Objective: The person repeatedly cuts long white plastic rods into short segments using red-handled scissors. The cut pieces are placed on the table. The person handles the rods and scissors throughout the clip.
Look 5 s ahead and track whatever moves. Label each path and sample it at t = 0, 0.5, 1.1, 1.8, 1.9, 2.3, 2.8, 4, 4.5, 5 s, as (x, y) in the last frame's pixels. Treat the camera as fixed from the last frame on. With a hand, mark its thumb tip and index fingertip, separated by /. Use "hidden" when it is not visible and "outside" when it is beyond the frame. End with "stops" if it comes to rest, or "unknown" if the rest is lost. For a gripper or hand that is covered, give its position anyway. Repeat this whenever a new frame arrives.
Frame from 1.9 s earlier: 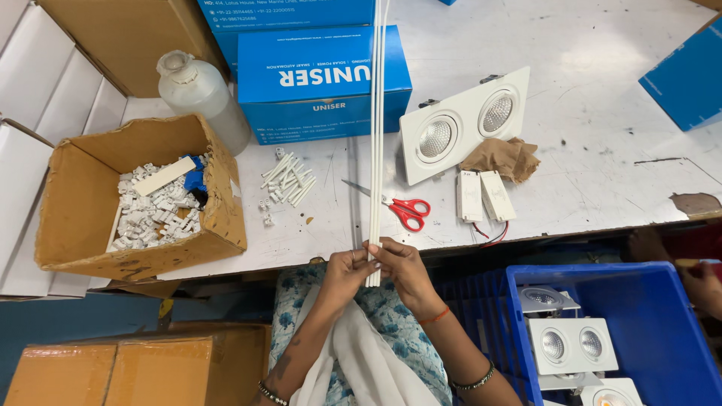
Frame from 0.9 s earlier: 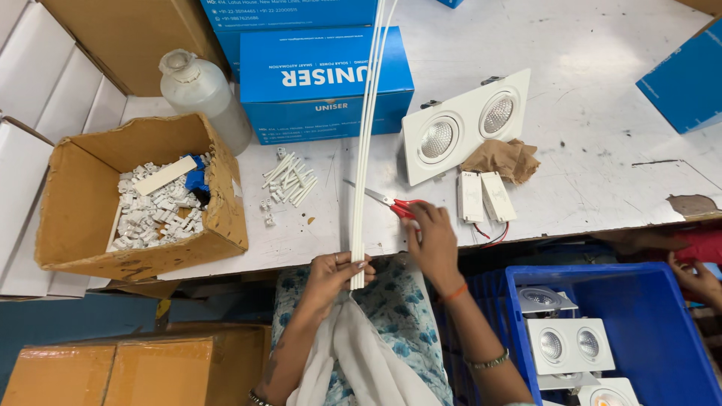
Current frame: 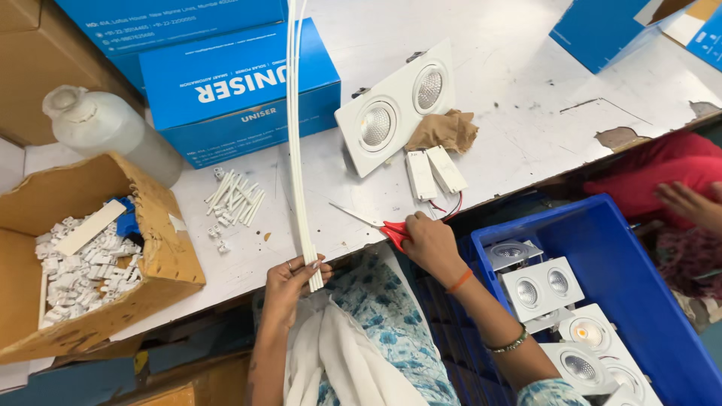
red-handled scissors: (381, 227) (411, 222) (375, 258) (353, 267) (354, 266) (354, 263) (355, 260) (383, 212) (367, 196) (364, 198)
bundle of long white plastic rods: (294, 144) (295, 147) (292, 148) (304, 153) (304, 153) (308, 153) (304, 151) (303, 121) stops
left hand: (316, 263)/(322, 257) (317, 265)/(322, 260) (312, 274)/(320, 270) (322, 284)/(328, 280) (323, 284)/(329, 280) (325, 284)/(331, 280) (328, 279)/(332, 276) (224, 196)/(226, 204) (241, 198)/(242, 202) (334, 230)/(344, 215)
right hand: (408, 239)/(414, 233) (401, 246)/(402, 247) (387, 298)/(393, 280) (382, 292)/(398, 267) (384, 290)/(396, 269) (384, 289)/(395, 269) (385, 285)/(398, 260) (406, 221)/(415, 218) (398, 198)/(400, 197) (349, 250)/(338, 239)

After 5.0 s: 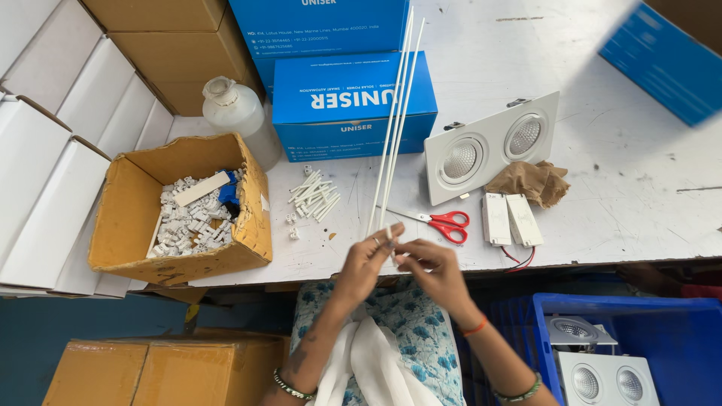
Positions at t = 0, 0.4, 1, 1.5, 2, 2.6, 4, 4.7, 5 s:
bundle of long white plastic rods: (394, 135) (394, 135) (396, 131) (392, 140) (393, 141) (387, 145) (405, 160) (404, 157) (399, 158)
short white rod piece: (391, 242) (415, 227) (396, 237) (394, 246) (389, 249) hidden hidden hidden hidden
left hand: (394, 238)/(405, 228) (375, 214)/(348, 194) (395, 223)/(404, 225) (389, 233)/(401, 238) (386, 236)/(400, 237) (379, 237)/(391, 238) (395, 276)/(395, 293) (392, 273)/(400, 276) (393, 271)/(400, 271)
right hand: (402, 261)/(395, 249) (416, 244)/(413, 236) (397, 243)/(398, 240) (397, 257)/(399, 248) (393, 258)/(394, 250) (377, 291)/(400, 254) (389, 260)/(371, 268) (386, 255)/(379, 262) (385, 253)/(384, 256)

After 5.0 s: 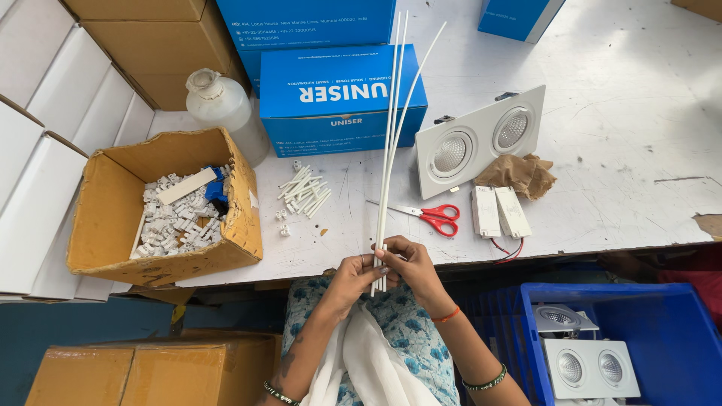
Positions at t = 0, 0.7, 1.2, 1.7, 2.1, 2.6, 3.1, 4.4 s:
red-handled scissors: (420, 213) (420, 213) (420, 213) (420, 213) (427, 214) (448, 244) (459, 249) (403, 276)
bundle of long white plastic rods: (390, 153) (383, 150) (385, 149) (380, 149) (383, 143) (383, 142) (382, 141) (398, 169)
left hand: (386, 268)/(392, 267) (379, 256)/(385, 251) (378, 256)/(384, 254) (375, 258)/(380, 254) (371, 255)/(376, 250) (370, 253)/(375, 250) (370, 253)/(375, 250) (374, 290)/(379, 287)
right hand: (377, 250)/(376, 253) (364, 292)/(388, 228) (363, 293)/(380, 238) (401, 246)/(403, 228) (453, 241)/(453, 231) (471, 264)/(478, 257) (481, 268)/(488, 268) (425, 308)/(445, 294)

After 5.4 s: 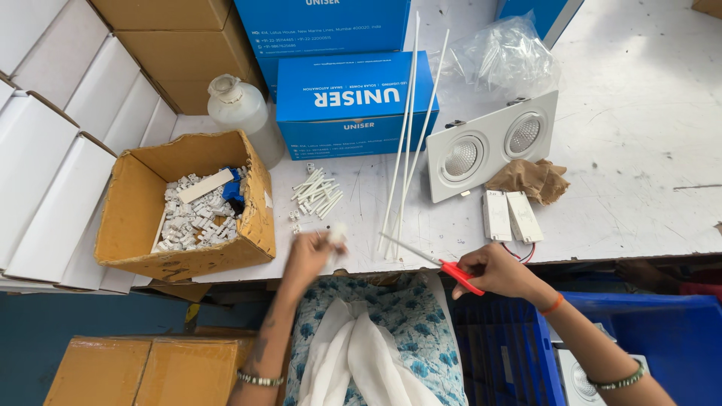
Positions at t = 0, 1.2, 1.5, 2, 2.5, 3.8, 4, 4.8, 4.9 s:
red-handled scissors: (440, 264) (428, 223) (428, 223) (429, 223) (429, 223) (429, 223) (429, 223) (439, 241) (444, 247)
bundle of long white plastic rods: (407, 144) (406, 143) (405, 143) (408, 152) (406, 152) (409, 171) (412, 175) (405, 162) (405, 161)
short white rod piece: hidden (374, 208) (375, 207) (385, 225) hidden hidden hidden hidden hidden
left hand: (338, 241)/(343, 241) (379, 214)/(393, 214) (379, 213)/(393, 211) (392, 229)/(403, 233) (392, 254)/(399, 253) (397, 287)/(404, 286) (395, 289)/(401, 289) (384, 269)/(390, 267) (383, 267)/(388, 267)
right hand: (455, 293)/(467, 287) (451, 231)/(457, 233) (439, 230)/(441, 227) (385, 252)/(381, 261) (382, 291)/(410, 271) (392, 269)/(387, 270) (393, 270)/(388, 271) (457, 261)/(470, 255) (467, 270)/(477, 265)

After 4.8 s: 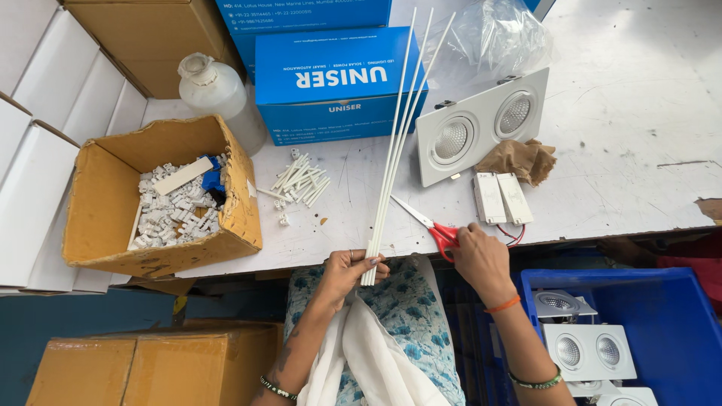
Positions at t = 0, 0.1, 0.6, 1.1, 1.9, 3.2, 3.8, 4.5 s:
red-handled scissors: (432, 228) (437, 234) (447, 248) (416, 276) (407, 270) (405, 272) (407, 278) (411, 268)
bundle of long white plastic rods: (396, 147) (396, 145) (396, 152) (396, 160) (402, 164) (405, 152) (412, 146) (407, 136)
left hand: (376, 259)/(382, 256) (376, 257)/(381, 256) (374, 258)/(380, 259) (367, 269)/(373, 271) (368, 279)/(372, 281) (371, 281)/(375, 281) (374, 284)/(378, 285) (364, 277)/(368, 277)
right hand: (451, 248)/(464, 241) (461, 256)/(471, 251) (455, 280)/(449, 271) (438, 310)/(437, 302) (429, 300)/(450, 289) (425, 303)/(453, 294) (426, 322)/(449, 298) (433, 304)/(450, 291)

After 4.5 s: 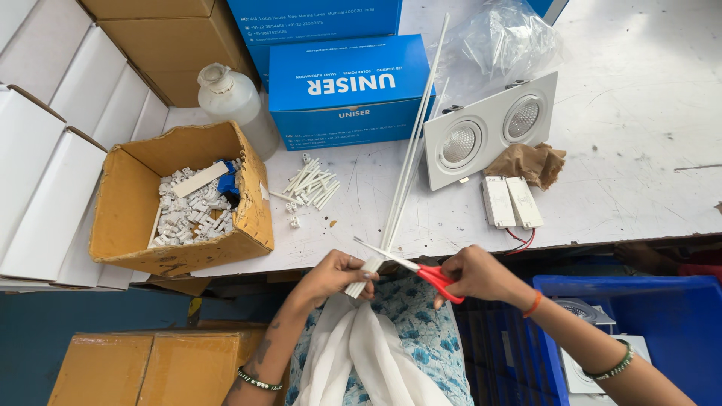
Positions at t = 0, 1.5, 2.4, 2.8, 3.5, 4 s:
red-handled scissors: (416, 267) (434, 217) (431, 210) stops
bundle of long white plastic rods: (415, 141) (415, 141) (412, 126) (414, 126) (396, 177) (385, 173)
short white rod piece: hidden hidden (379, 225) (413, 228) (397, 246) (409, 244)
left hand: (370, 276)/(374, 277) (297, 176)/(298, 171) (371, 223)/(364, 208) (371, 220)/(359, 211) (378, 264)/(392, 270) (374, 251)/(382, 254)
right hand: (439, 303)/(455, 291) (461, 230)/(464, 230) (373, 238)/(365, 235) (407, 239)/(404, 241) (387, 243)/(383, 241) (408, 253)/(405, 238)

